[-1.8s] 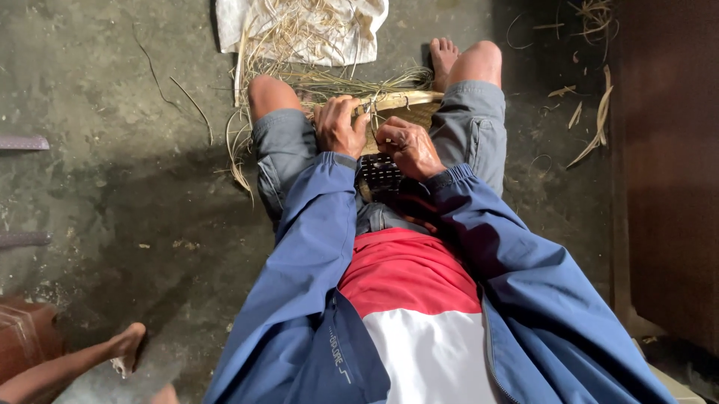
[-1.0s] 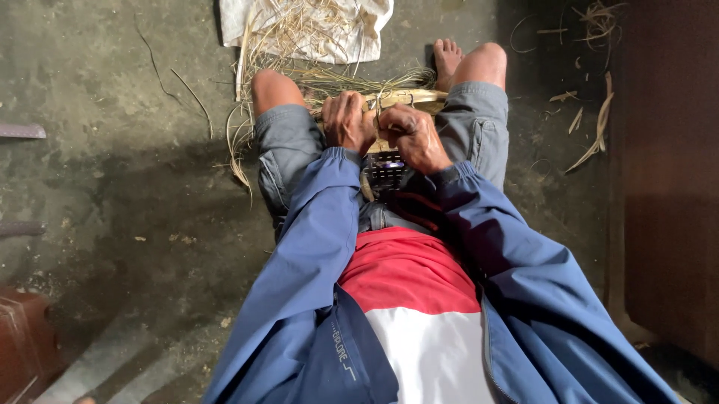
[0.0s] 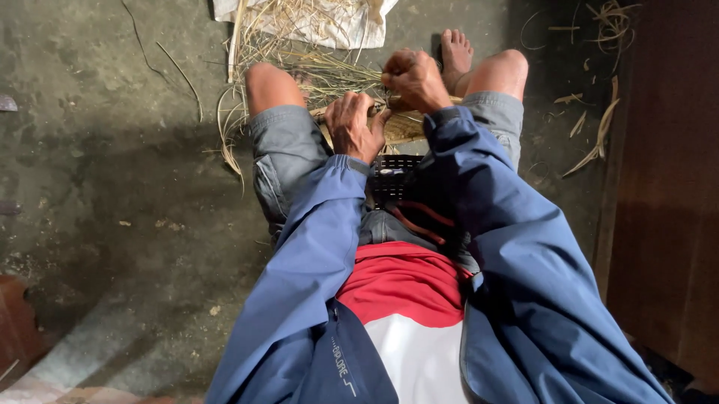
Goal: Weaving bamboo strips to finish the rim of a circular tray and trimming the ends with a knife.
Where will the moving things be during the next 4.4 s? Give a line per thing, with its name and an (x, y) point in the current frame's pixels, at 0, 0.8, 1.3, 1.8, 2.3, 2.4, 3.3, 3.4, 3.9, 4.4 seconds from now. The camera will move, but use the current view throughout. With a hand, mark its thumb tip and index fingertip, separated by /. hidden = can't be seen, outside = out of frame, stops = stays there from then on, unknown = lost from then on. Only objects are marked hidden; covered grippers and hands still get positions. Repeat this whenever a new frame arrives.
thin bamboo binding strip: (386, 94) (396, 89) (396, 103) (402, 100) (397, 97) (408, 91) (415, 86) (404, 77) (408, 71) (411, 70)
left hand: (386, 110)/(371, 109) (388, 111)/(389, 106) (392, 109)/(386, 110) (397, 109)/(386, 113) (392, 109)/(384, 114) (391, 109)/(383, 113) (393, 109)/(381, 113) (391, 110)/(381, 113) (395, 105)/(392, 102) (398, 108)/(392, 100)
right hand: (385, 75)/(386, 78) (396, 98)/(400, 97) (397, 103)/(396, 99) (406, 84)/(410, 87) (399, 90)/(404, 90) (414, 76)/(415, 78) (424, 80)/(423, 69) (411, 93)/(403, 83) (407, 89)/(405, 95) (412, 83)/(409, 90)

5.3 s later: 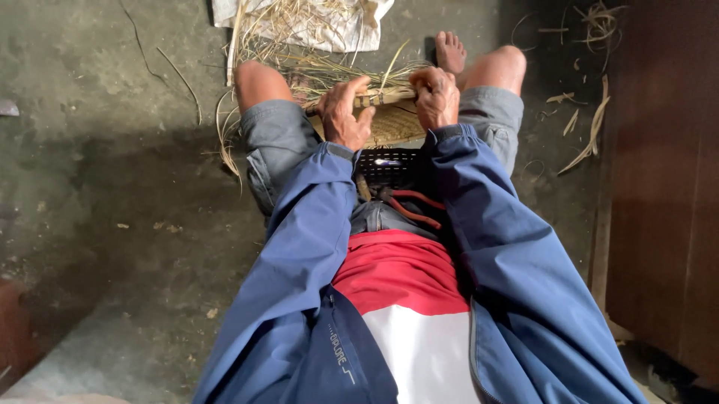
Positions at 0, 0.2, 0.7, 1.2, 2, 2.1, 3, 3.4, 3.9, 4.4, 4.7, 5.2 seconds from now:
round woven bamboo tray: (385, 114) (386, 115) (388, 125) (384, 126) (385, 127) (384, 128) (387, 128) stops
thin bamboo binding strip: (391, 67) (391, 67) (391, 67) (380, 105) (377, 105) (376, 105) (383, 90) (386, 87) (425, 66) (414, 94) stops
left hand: (370, 108)/(365, 79) (376, 112)/(375, 94) (368, 116)/(374, 106) (379, 110)/(373, 109) (377, 121)/(375, 105) (378, 122)/(375, 103) (379, 119)/(379, 110) (379, 117)/(378, 111) (381, 115)/(379, 108) (386, 129)/(381, 106) (380, 114)/(378, 111) (381, 114)/(376, 106)
right hand: (423, 82)/(411, 81) (421, 88)/(413, 85) (415, 102)/(407, 93) (385, 101)/(378, 100) (381, 108)/(377, 104) (382, 105)/(377, 99) (381, 94)/(386, 85) (381, 95)/(385, 91) (409, 80)/(417, 74) (396, 103)/(401, 97) stops

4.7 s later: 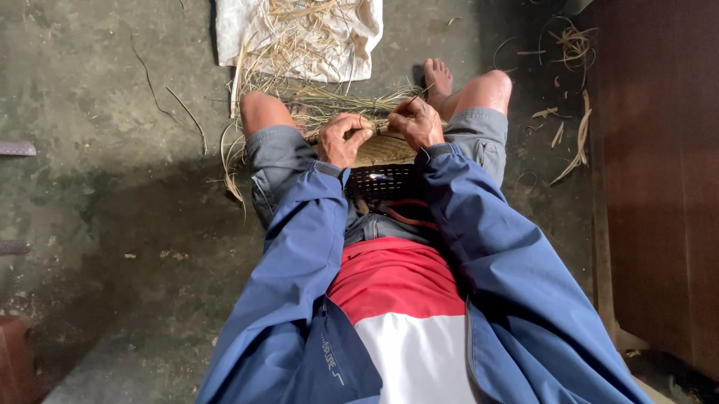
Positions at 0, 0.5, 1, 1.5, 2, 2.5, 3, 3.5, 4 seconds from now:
thin bamboo binding strip: (395, 112) (396, 113) (396, 112) (399, 110) (402, 112) (413, 108) (407, 100) (423, 80) (452, 85)
left hand: (370, 130)/(368, 128) (371, 129)/(366, 122) (374, 125)/(369, 128) (379, 140)/(371, 111) (374, 137)/(377, 127) stops
right hand: (388, 118)/(393, 114) (387, 119)/(392, 116) (384, 118)/(392, 116) (388, 115)/(395, 115) (390, 115)/(397, 115) (422, 90)/(423, 94) (384, 115)/(390, 113) (393, 112)/(391, 105) (427, 112)/(419, 103)

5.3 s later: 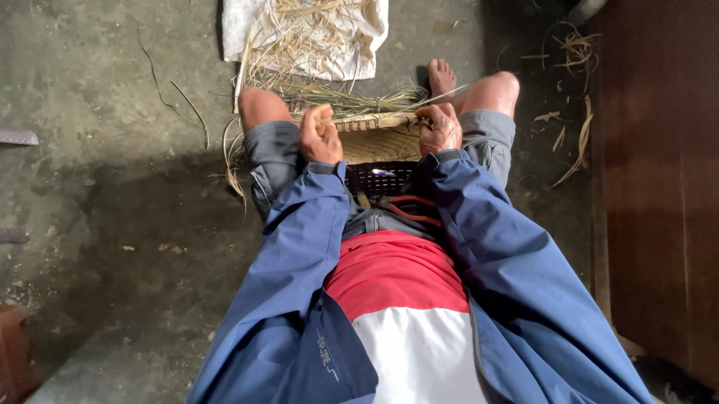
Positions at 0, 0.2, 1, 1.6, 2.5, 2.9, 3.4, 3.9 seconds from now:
round woven bamboo tray: (377, 136) (377, 136) (385, 133) (357, 110) (353, 108) (356, 103) (361, 99) (362, 99)
thin bamboo binding strip: (440, 97) (435, 97) (423, 98) (385, 68) stops
left hand: (327, 128)/(329, 108) (332, 126)/(339, 117) (353, 125)/(357, 111) (296, 112)/(297, 95) (284, 117)/(287, 96) (288, 115)/(298, 85) (289, 118)/(296, 91) (290, 117)/(298, 94)
right hand: (422, 122)/(419, 113) (421, 124)/(418, 113) (428, 121)/(428, 107) (411, 132)/(408, 128) (407, 136)/(404, 134) stops

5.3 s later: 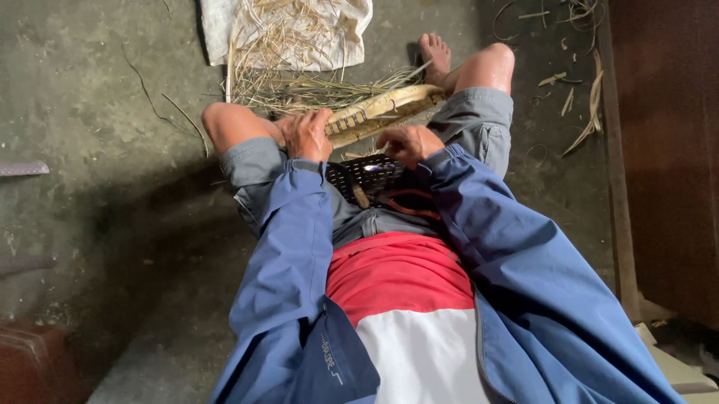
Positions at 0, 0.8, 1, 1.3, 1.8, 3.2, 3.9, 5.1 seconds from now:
round woven bamboo tray: (368, 117) (353, 132) stops
white and purple pen-like tool: (375, 167) (388, 158) (392, 154) (411, 140) (398, 137) (375, 130) (371, 132) (373, 112)
left hand: (316, 133)/(329, 117) (343, 146)/(346, 142) (360, 139)/(364, 142) (360, 122)/(370, 125) (352, 130)/(357, 138) (345, 137)/(349, 142) (344, 137)/(349, 142) (339, 137)/(349, 133)
right hand: (387, 151)/(379, 142) (376, 167)/(380, 160) (375, 164)/(383, 160) (400, 138)/(401, 141) (391, 141)/(390, 130) (381, 129)/(381, 132) (374, 131)/(385, 135) (365, 104)/(368, 107)

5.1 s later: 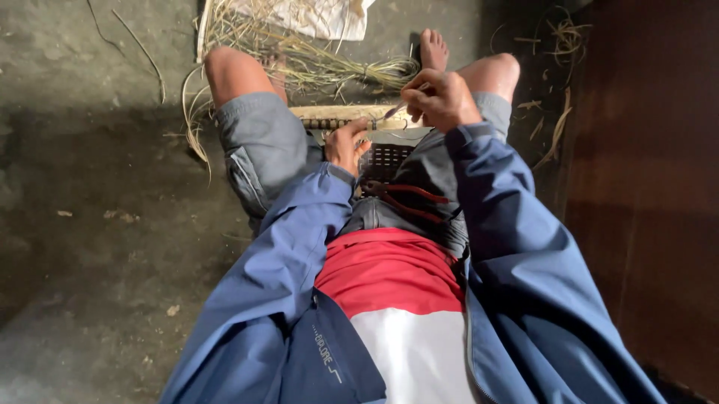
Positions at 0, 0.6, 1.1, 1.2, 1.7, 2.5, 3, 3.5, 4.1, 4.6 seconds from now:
left hand: (358, 120)/(366, 117) (378, 115)/(375, 127) (378, 119)/(370, 137) (384, 115)/(373, 133) (374, 122)/(369, 138) (378, 119)/(374, 137) (381, 116)/(381, 133) (379, 115)/(378, 125) (372, 120)/(364, 132) (380, 123)/(379, 130)
right hand: (403, 94)/(405, 97) (400, 80)/(394, 81) (390, 91)/(391, 87) (389, 85)/(392, 72) (402, 91)/(419, 93) (388, 101)/(391, 87) (385, 102)/(390, 101) (382, 105)/(382, 99) (407, 93)/(413, 93) (368, 116)/(373, 106)

